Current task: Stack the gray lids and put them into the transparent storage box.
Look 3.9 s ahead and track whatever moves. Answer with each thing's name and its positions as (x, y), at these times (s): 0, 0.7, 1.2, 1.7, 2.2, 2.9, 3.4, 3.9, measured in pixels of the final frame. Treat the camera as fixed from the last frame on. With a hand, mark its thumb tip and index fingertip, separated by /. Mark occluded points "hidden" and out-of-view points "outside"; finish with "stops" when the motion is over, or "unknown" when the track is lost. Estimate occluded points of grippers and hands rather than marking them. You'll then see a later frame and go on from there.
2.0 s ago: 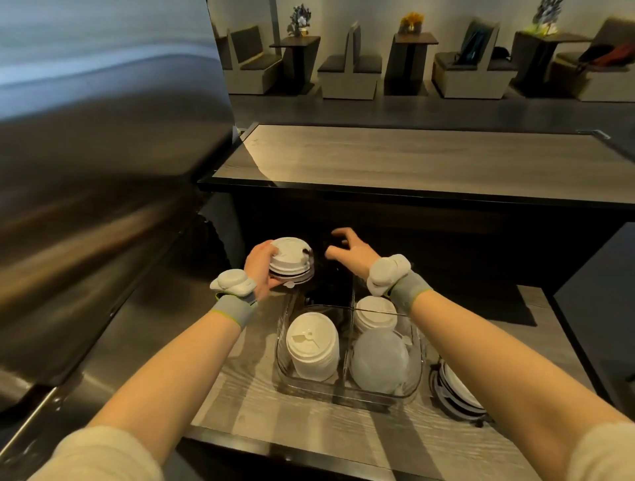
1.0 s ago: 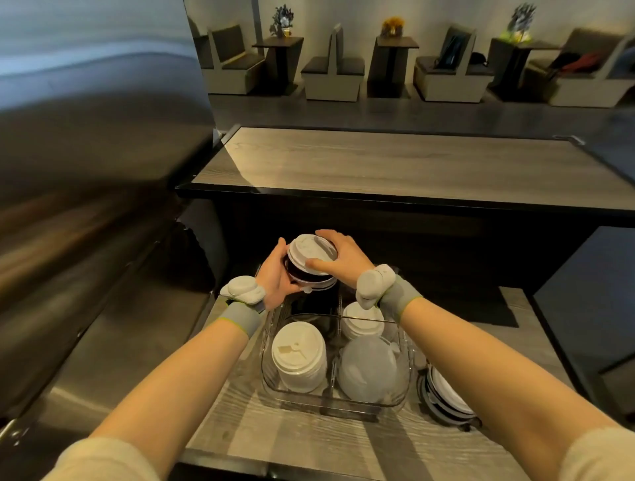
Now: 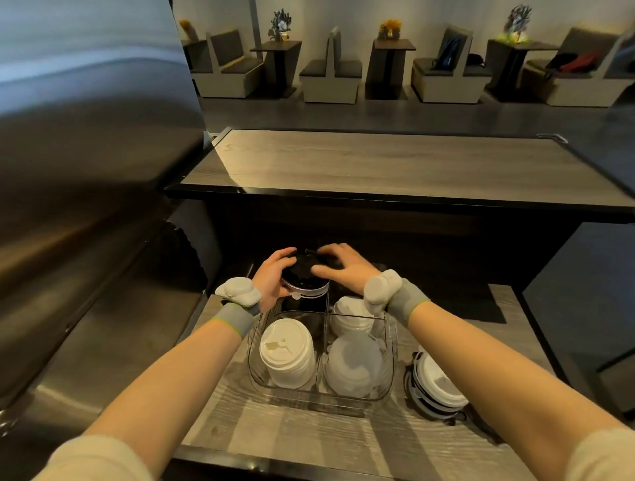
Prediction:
stack of mixed cup lids: (307, 277) (306, 269) (288, 270) (255, 246) (266, 266) (319, 286) (312, 274) (341, 290)
black cup lid: (309, 267) (318, 255) (344, 296) (302, 286) (300, 300) stops
white cup lid: hidden hidden hidden hidden hidden (334, 262) (351, 282) (354, 313)
left hand: (295, 259)/(299, 247) (291, 255)/(290, 243) (268, 266)/(275, 249) (235, 241)/(236, 229) (247, 259)/(250, 245) (320, 264)/(323, 251) (301, 256)/(294, 244) (319, 278)/(321, 261)
right hand: (313, 264)/(318, 249) (307, 256)/(317, 239) (340, 312)/(335, 275) (296, 302)/(308, 277) (293, 258)/(295, 247) (327, 265)/(341, 247) (349, 285)/(359, 272) (351, 274)/(350, 270)

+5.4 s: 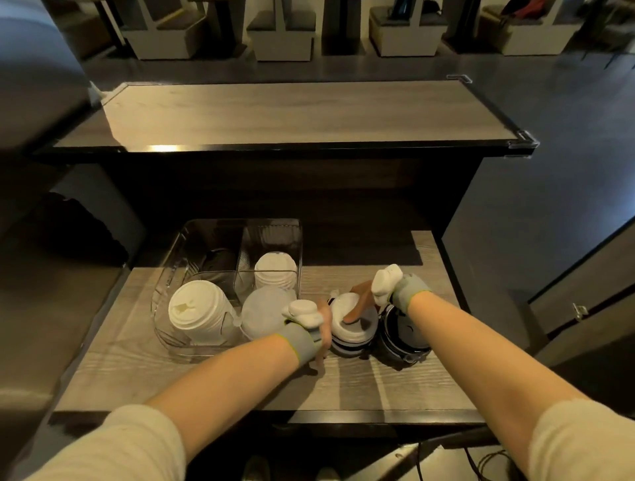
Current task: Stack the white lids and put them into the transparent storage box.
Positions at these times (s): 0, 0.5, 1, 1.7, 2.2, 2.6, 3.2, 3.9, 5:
stack of mixed cup lids: hidden hidden (355, 283) (302, 235) (207, 231) (190, 230) (186, 226) (162, 236) (115, 234)
translucent gray lid: hidden hidden hidden hidden (229, 209) (236, 199) (264, 311) stops
white cup lid: hidden hidden hidden hidden hidden hidden hidden (190, 212) (198, 299)

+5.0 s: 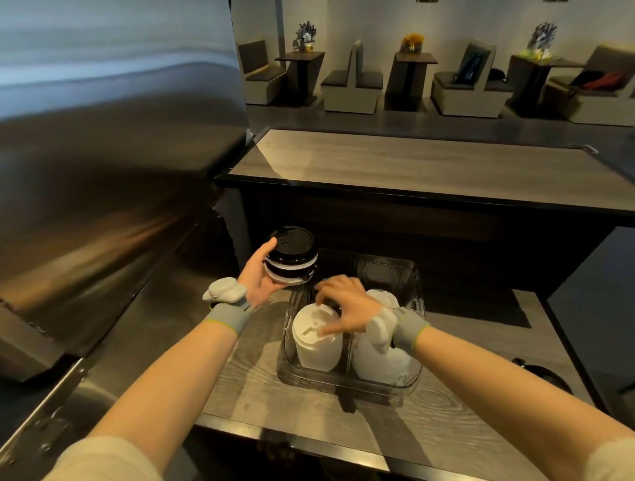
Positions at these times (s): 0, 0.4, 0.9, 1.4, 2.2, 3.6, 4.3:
stack of mixed cup lids: (292, 255) (301, 264) (289, 255) (281, 250) (325, 268) (344, 271) (323, 260)
black cup lid: hidden (304, 249) (330, 240) (323, 286) hidden hidden hidden
translucent gray lid: hidden hidden hidden hidden (340, 244) (382, 346) (382, 346)
white cup lid: hidden hidden hidden hidden hidden (362, 244) (373, 301)
left hand: (278, 243)/(292, 246) (284, 239)/(302, 248) (275, 243)/(286, 245) (267, 238)/(277, 238) (316, 256)/(319, 250) (339, 257)/(335, 248) (318, 250)/(315, 241)
right hand: (315, 331)/(317, 305) (296, 262)/(302, 230) (325, 241)/(331, 223) (321, 292)/(326, 271) (339, 244)/(345, 223) (357, 239)/(362, 229) (374, 298)/(374, 281)

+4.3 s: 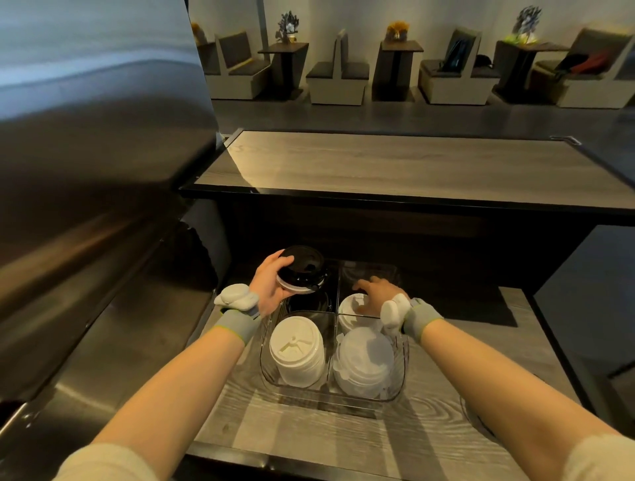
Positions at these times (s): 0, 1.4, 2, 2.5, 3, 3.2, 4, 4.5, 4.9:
stack of mixed cup lids: (301, 270) (268, 263) (285, 267) (263, 261) (272, 262) (295, 264) (312, 264) (344, 273) (359, 328)
black cup lid: hidden hidden (286, 255) (307, 264) (307, 295) stops
white cup lid: hidden hidden hidden hidden hidden (297, 259) (357, 285) (360, 306) (360, 306)
left hand: (293, 260)/(292, 250) (257, 257)/(255, 243) (262, 248)/(274, 242) (244, 258)/(247, 248) (253, 254)/(257, 245) (277, 251)/(281, 241) (293, 255)/(299, 245) (329, 260)/(333, 250) (328, 257)/(329, 257)
right hand: (356, 306)/(356, 287) (304, 295)/(308, 279) (278, 261)/(283, 242) (301, 259)/(307, 243) (299, 266)/(303, 260) (285, 271)/(294, 244) (354, 292)/(363, 274) (336, 283)/(343, 247) (355, 345)/(347, 309)

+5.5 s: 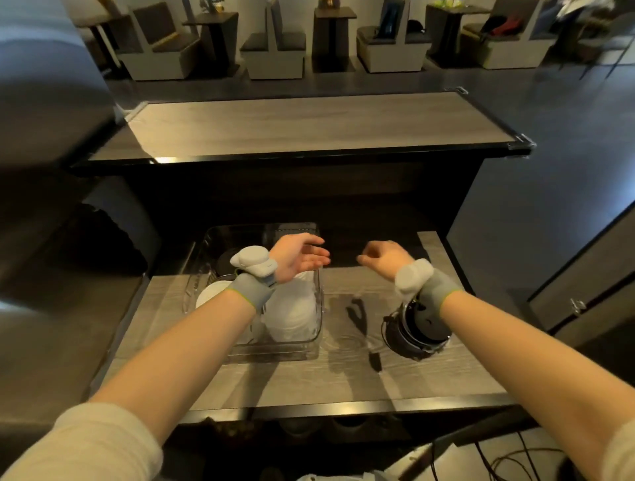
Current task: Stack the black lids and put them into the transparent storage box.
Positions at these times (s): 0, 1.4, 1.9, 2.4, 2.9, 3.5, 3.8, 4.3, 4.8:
stack of mixed cup lids: (417, 329) (405, 277) (331, 230) (245, 231) (224, 234) (193, 223) (165, 212) (179, 224) (183, 233)
black cup lid: hidden hidden hidden (237, 216) (213, 205) (232, 223) (219, 246) (216, 259) (216, 259)
left hand: (318, 240)/(325, 244) (392, 249)/(415, 276) (316, 209)/(335, 226) (225, 210)/(250, 223) (205, 213)/(229, 221) (174, 213)/(191, 216) (147, 204)/(163, 205) (159, 211)/(182, 216) (153, 210)/(189, 216)
right hand: (356, 256)/(362, 257) (399, 266)/(396, 279) (328, 211)/(329, 229) (240, 220)/(243, 196) (222, 206)/(233, 191) (243, 222)/(246, 213) (226, 257)/(231, 235) (182, 210)/(191, 200) (183, 224)/(196, 219)

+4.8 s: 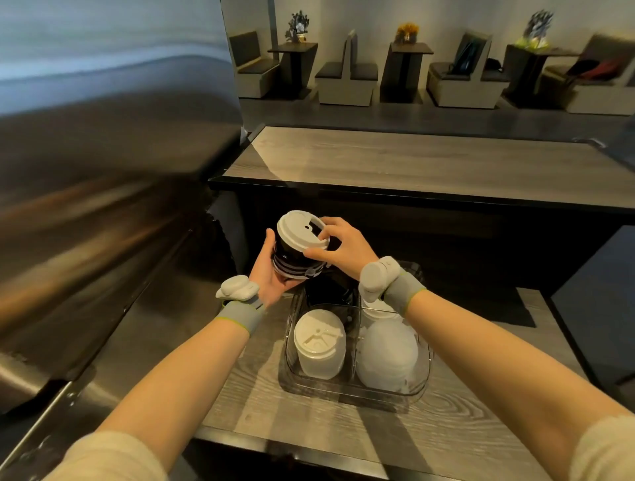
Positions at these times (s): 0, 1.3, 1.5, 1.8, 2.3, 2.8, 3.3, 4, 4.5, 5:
stack of mixed cup lids: (299, 258) (309, 276) (307, 270) (284, 258) (294, 259) (329, 278) (330, 276) (341, 286) (314, 264) (279, 254)
white cup lid: (303, 231) (317, 331) stops
black cup lid: hidden (314, 258) (319, 250) (337, 263) (332, 291) (332, 291) (332, 291) (332, 291) (332, 291) hidden
translucent gray lid: hidden hidden hidden hidden hidden (339, 258) (389, 317) (392, 347) stops
black cup lid: hidden hidden hidden hidden hidden hidden hidden (355, 274) (328, 245) (325, 277)
left hand: (275, 232)/(299, 240) (286, 252)/(310, 257) (294, 253)/(302, 251) (268, 249)/(270, 248) (283, 248)/(286, 246) (307, 255)/(330, 256) (313, 265)/(320, 261) (329, 265)/(334, 261) (303, 250)/(304, 246) (268, 248)/(266, 237)
right hand: (306, 251)/(316, 247) (308, 261)/(318, 238) (317, 246)/(323, 232) (334, 264)/(345, 243) (329, 253)/(333, 239) (333, 267)/(338, 243) (392, 331)/(382, 300) (352, 290)/(354, 249) (337, 245)/(334, 234) (325, 289)/(326, 266)

